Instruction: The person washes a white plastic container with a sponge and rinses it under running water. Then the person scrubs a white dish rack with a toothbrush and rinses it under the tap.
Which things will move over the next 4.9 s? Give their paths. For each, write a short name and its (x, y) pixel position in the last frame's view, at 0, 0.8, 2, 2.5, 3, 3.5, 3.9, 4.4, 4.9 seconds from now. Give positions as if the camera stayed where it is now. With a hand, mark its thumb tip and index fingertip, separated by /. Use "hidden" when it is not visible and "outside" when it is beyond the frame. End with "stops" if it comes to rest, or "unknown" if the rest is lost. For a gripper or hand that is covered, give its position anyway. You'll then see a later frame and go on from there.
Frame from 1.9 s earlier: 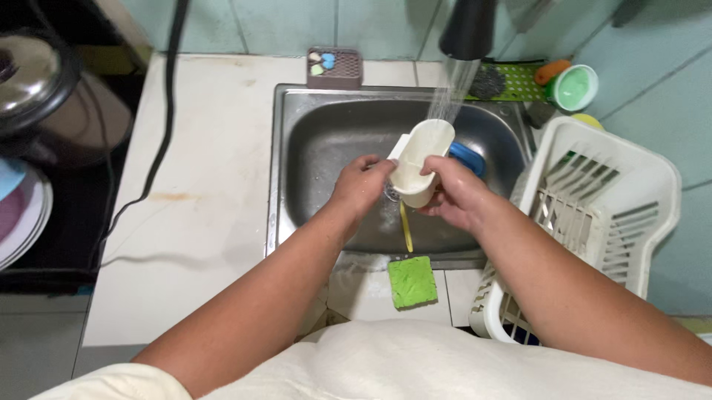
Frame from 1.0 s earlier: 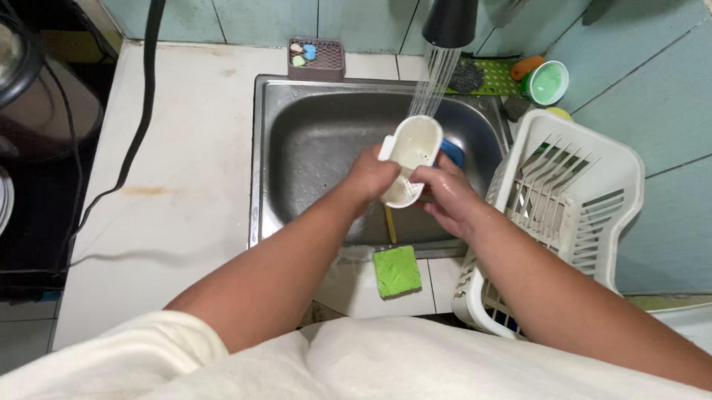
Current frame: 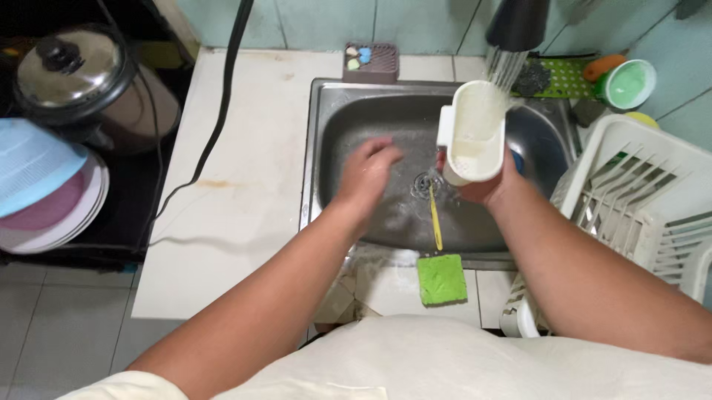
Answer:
white plastic cutlery container: (474, 133) (455, 161) (458, 124) (461, 112) (457, 103) (441, 149) (438, 146) (460, 146) (469, 155)
left hand: (398, 150)/(391, 135) (418, 167)/(408, 156) (446, 122)/(445, 96) (439, 104)/(448, 70) (437, 92)/(441, 67) (392, 143)/(413, 152) (420, 126)/(457, 139) (433, 121)/(442, 139) (452, 110)/(488, 128)
right hand: (475, 128)/(449, 135) (487, 137)/(462, 146) (487, 119)/(448, 106) (504, 94)/(450, 81) (514, 85)/(452, 68) (439, 122)/(468, 114) (444, 134)/(454, 117) (510, 122)/(453, 132) (493, 130)/(492, 131)

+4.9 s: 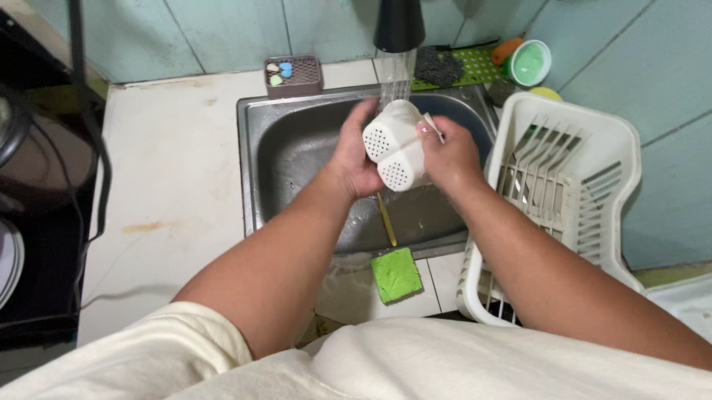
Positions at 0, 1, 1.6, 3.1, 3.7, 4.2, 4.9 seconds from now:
white plastic cutlery container: (397, 144) (379, 132) (391, 122) (392, 161) (380, 177) (385, 182) (373, 172)
left hand: (373, 105)/(409, 117) (352, 133)/(365, 123) (352, 119)/(349, 99) (383, 181)/(388, 175) (367, 191)/(377, 182) (382, 196)/(377, 191) (346, 136)/(374, 151)
right hand: (412, 117)/(413, 119) (391, 161)/(403, 118) (452, 112)/(413, 114) (398, 129)/(384, 143) (391, 160)/(374, 177) (396, 159)/(380, 174) (394, 145)/(363, 161)

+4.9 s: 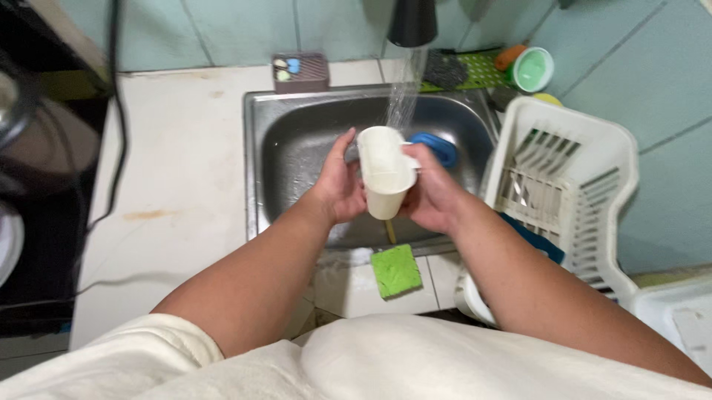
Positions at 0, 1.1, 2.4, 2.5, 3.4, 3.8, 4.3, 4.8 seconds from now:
white plastic cutlery container: (385, 171) (399, 160) (403, 134) (401, 122) (414, 145) (417, 144) (402, 146) (406, 152)
left hand: (360, 135)/(386, 151) (358, 137)/(377, 150) (369, 127)/(388, 121) (367, 136)/(386, 128) (395, 158)/(394, 160) (388, 166)/(396, 162) (385, 166)/(374, 139) (390, 146)/(367, 131)
right hand: (408, 146)/(376, 160) (410, 152)/(390, 154) (391, 166)/(440, 100) (395, 164)/(441, 100) (423, 170)/(433, 118) (436, 155)/(443, 117) (436, 139)/(428, 134) (415, 148)/(396, 151)

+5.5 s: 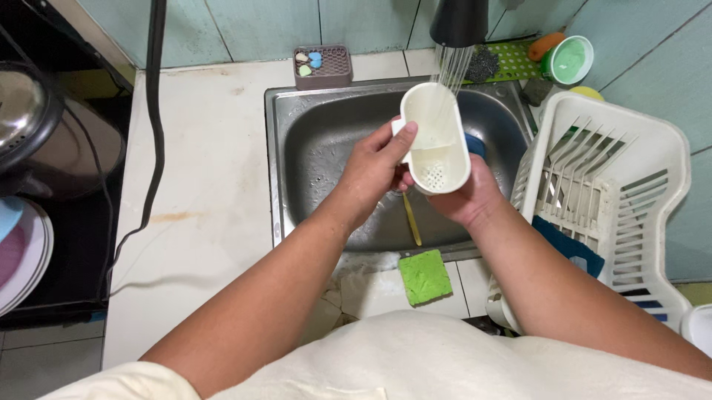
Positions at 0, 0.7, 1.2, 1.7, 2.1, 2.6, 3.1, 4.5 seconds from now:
white plastic cutlery container: (433, 139) (422, 166) (433, 181) (427, 149) (367, 171) (364, 169) (390, 166) (407, 182)
left hand: (418, 126)/(425, 125) (354, 157)/(357, 163) (396, 159)/(400, 147) (386, 151)/(386, 150) (335, 175)/(329, 174) (330, 179)/(325, 177) (355, 173)/(350, 171) (303, 213)/(308, 212)
right hand: (448, 143)/(419, 140) (433, 164)/(414, 156) (437, 165)/(413, 174) (488, 123)/(464, 133) (426, 83)/(409, 104) (432, 46)/(437, 59) (472, 107)/(459, 115) (434, 182)/(420, 186)

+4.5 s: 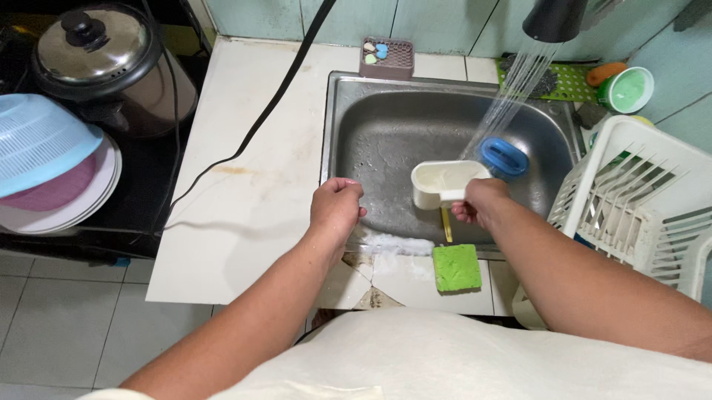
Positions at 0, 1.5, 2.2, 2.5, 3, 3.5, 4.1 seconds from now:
white plastic cutlery container: (448, 183) (447, 170) (467, 182) (468, 178) (465, 170) (462, 164) (475, 144)
left hand: (359, 189)/(363, 189) (371, 198)/(375, 198) (371, 198)/(377, 198) (379, 197)/(385, 196) (394, 185)/(397, 184) (446, 204)/(463, 174) (458, 126)/(461, 143)
right hand: (476, 188)/(461, 189) (463, 176)/(451, 184) (489, 182)/(479, 186) (493, 186)/(477, 185) (490, 182)/(474, 182) (482, 169)/(471, 172) (483, 153)/(487, 147)

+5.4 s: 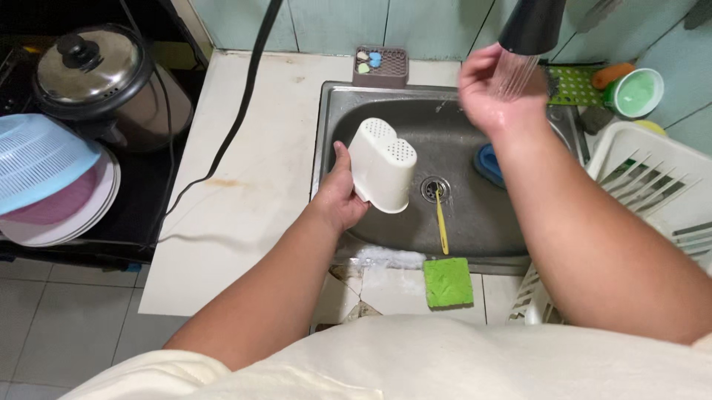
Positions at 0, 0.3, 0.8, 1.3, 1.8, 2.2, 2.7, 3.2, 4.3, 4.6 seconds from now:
white plastic cutlery container: (382, 164) (378, 196) (450, 205) (569, 201) outside outside hidden hidden hidden hidden
green sponge: (447, 283) (447, 283) (447, 283) (447, 283) (447, 283) (447, 283) (462, 269) (465, 283) stops
white dish rack: (640, 222) (640, 222) (640, 222) (640, 222) (640, 222) (640, 222) (640, 222) (640, 222) (504, 176) (491, 169)
dark teal cloth: (599, 275) (599, 275) (599, 275) (599, 275) (599, 275) (599, 275) (591, 281) outside (684, 284) (704, 288)
left hand: (339, 146)/(375, 151) (340, 176)/(362, 180) (397, 192)/(382, 192) (385, 198)/(382, 193) (473, 236)/(470, 226) (498, 298)/(503, 255) (472, 286)/(471, 251) (526, 271)/(499, 250) (423, 129)/(423, 132) (425, 106)/(428, 108)
right hand: (498, 69)/(492, 66) (453, 159)/(457, 162) (433, 203)/(458, 166) (564, 232)/(616, 174) outside outside (584, 298)/(608, 267) outside (599, 267)/(616, 257) (622, 265)/(663, 261)

